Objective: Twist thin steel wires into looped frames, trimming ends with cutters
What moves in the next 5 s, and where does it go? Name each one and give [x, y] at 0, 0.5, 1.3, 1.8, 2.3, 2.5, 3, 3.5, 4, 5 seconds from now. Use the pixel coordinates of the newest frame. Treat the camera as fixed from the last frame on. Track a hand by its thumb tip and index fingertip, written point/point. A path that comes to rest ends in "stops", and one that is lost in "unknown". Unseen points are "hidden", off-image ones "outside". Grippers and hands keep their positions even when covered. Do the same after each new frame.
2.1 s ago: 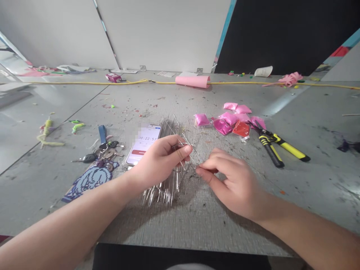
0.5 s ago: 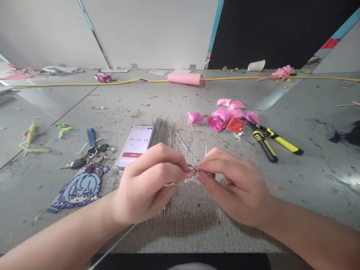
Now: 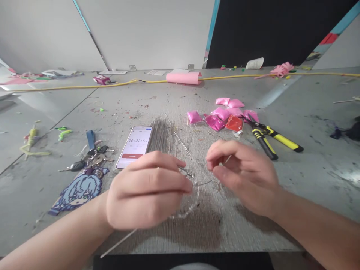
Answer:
twisted steel wire loop frame: [187, 194] [197, 212] [196, 201] [192, 196] [186, 197] [185, 195] [183, 195] [183, 188] [184, 187] [185, 179]
left hand: [180, 199]/[184, 212] [185, 228]/[179, 242] [188, 205]/[187, 214] [189, 199]/[193, 207] [195, 209]/[193, 212] [198, 211]/[189, 209] [198, 220]/[189, 210] [199, 210]/[190, 198] [201, 210]/[187, 193] [195, 197]/[189, 175]
right hand: [212, 166]/[209, 164] [211, 195]/[212, 198] [205, 197]/[208, 199] [207, 196]/[209, 197] [208, 212]/[207, 207] [206, 213]/[208, 205] [203, 214]/[201, 206] [202, 210]/[202, 200] [204, 210]/[204, 200] [207, 203]/[202, 199]

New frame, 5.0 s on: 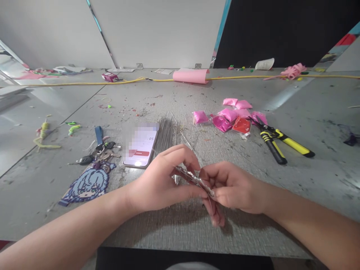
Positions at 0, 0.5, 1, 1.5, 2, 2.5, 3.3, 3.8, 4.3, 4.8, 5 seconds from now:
twisted steel wire loop frame: [192, 178] [193, 172] [191, 164] [194, 167] [194, 165] [190, 164] [186, 169] stops
left hand: [202, 197]/[197, 175] [207, 191]/[196, 172] [204, 177]/[189, 168] [204, 176]/[199, 159] [204, 181]/[200, 153] [202, 172]/[196, 153] [199, 167]/[193, 170] [197, 168]/[193, 171] [196, 171]/[196, 169] [197, 163]/[192, 161] [197, 164]/[193, 157]
right hand: [214, 203]/[209, 199] [208, 196]/[208, 191] [206, 188]/[208, 182] [206, 188]/[207, 188] [205, 185]/[207, 186] [203, 182]/[204, 183] [194, 181]/[198, 182] [196, 177]/[198, 184] [196, 181]/[199, 189] [193, 186]/[198, 189] [194, 180]/[201, 188]

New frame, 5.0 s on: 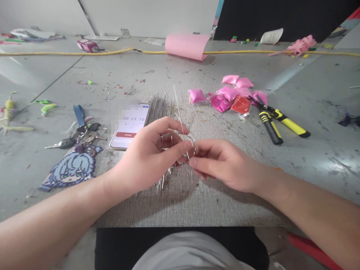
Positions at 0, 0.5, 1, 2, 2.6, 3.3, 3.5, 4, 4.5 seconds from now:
twisted steel wire loop frame: [180, 148] [180, 151] [180, 152] [181, 151] [181, 150] [178, 149] [178, 157] [180, 160] [183, 149]
left hand: [191, 143]/[187, 136] [193, 146]/[192, 137] [192, 146]/[195, 134] [191, 141]/[193, 132] [190, 142]/[191, 133] [190, 134]/[186, 131] [193, 140]/[184, 127] [189, 134]/[193, 145] [204, 152]/[203, 156]
right hand: [188, 161]/[195, 168] [186, 165]/[195, 169] [184, 167]/[193, 170] [187, 169]/[193, 168] [188, 167]/[194, 172] [202, 155]/[203, 151] [197, 158]/[192, 158] [202, 162]/[194, 162] [200, 136]/[200, 139]

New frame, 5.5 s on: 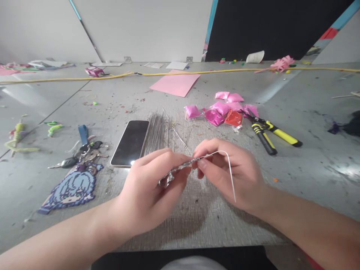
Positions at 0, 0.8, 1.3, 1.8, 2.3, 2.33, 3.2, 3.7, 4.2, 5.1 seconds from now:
twisted steel wire loop frame: [180, 169] [179, 174] [182, 174] [176, 166] [180, 175] [181, 175] [190, 173] [175, 170] [176, 169] [186, 179]
left hand: [182, 175]/[194, 169] [182, 178]/[189, 178] [179, 180]/[193, 172] [189, 175]/[191, 175] [192, 178]/[195, 177] [193, 179]/[196, 178] [177, 179]/[194, 172] [183, 172]/[191, 167] [184, 178]/[193, 168] [177, 183]/[193, 178]
right hand: [196, 160]/[197, 163] [198, 165]/[195, 168] [199, 164]/[191, 164] [204, 160]/[201, 164] [199, 165]/[206, 175] [199, 166]/[208, 176] [200, 168]/[196, 172] [199, 168]/[193, 167] [196, 169]/[188, 159] [200, 170]/[182, 172]

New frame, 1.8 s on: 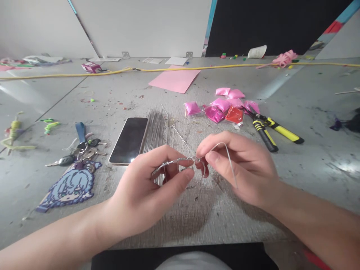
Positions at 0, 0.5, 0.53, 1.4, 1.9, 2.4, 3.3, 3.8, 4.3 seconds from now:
twisted steel wire loop frame: [175, 164] [180, 173] [180, 173] [189, 171] [174, 168] [175, 166] [185, 177] [189, 163] [183, 172]
left hand: [188, 173]/[190, 173] [192, 176]/[195, 176] [192, 177]/[196, 176] [177, 177]/[194, 170] [182, 170]/[190, 165] [184, 176]/[193, 166] [176, 181]/[193, 176] [174, 170]/[190, 162] [173, 169]/[187, 163]
right hand: [204, 157]/[201, 162] [199, 162]/[207, 173] [199, 164]/[208, 174] [200, 165]/[195, 170] [199, 166]/[193, 165] [196, 167]/[188, 156] [200, 167]/[181, 170] [199, 155]/[194, 157] [200, 158]/[194, 162]

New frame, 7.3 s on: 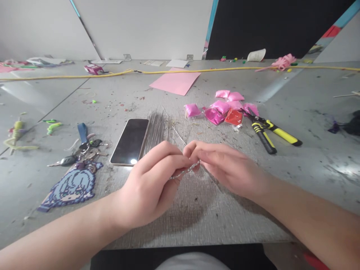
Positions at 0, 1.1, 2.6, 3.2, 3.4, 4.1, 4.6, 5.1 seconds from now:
twisted steel wire loop frame: [184, 170] [187, 159] [188, 170] [186, 174] [185, 175] [175, 155] [180, 165] [179, 168]
left hand: [175, 170]/[192, 165] [178, 165]/[193, 157] [178, 171]/[193, 170] [178, 173]/[192, 167] [178, 174]/[192, 168] [187, 156]/[185, 164] [191, 159]/[191, 168] [193, 164]/[190, 171]
right hand: [196, 153]/[193, 169] [194, 157]/[192, 155] [201, 167]/[190, 167] [200, 167]/[192, 170] [200, 166]/[192, 171] [200, 155]/[190, 158] [194, 155]/[194, 160] [190, 160]/[192, 163]

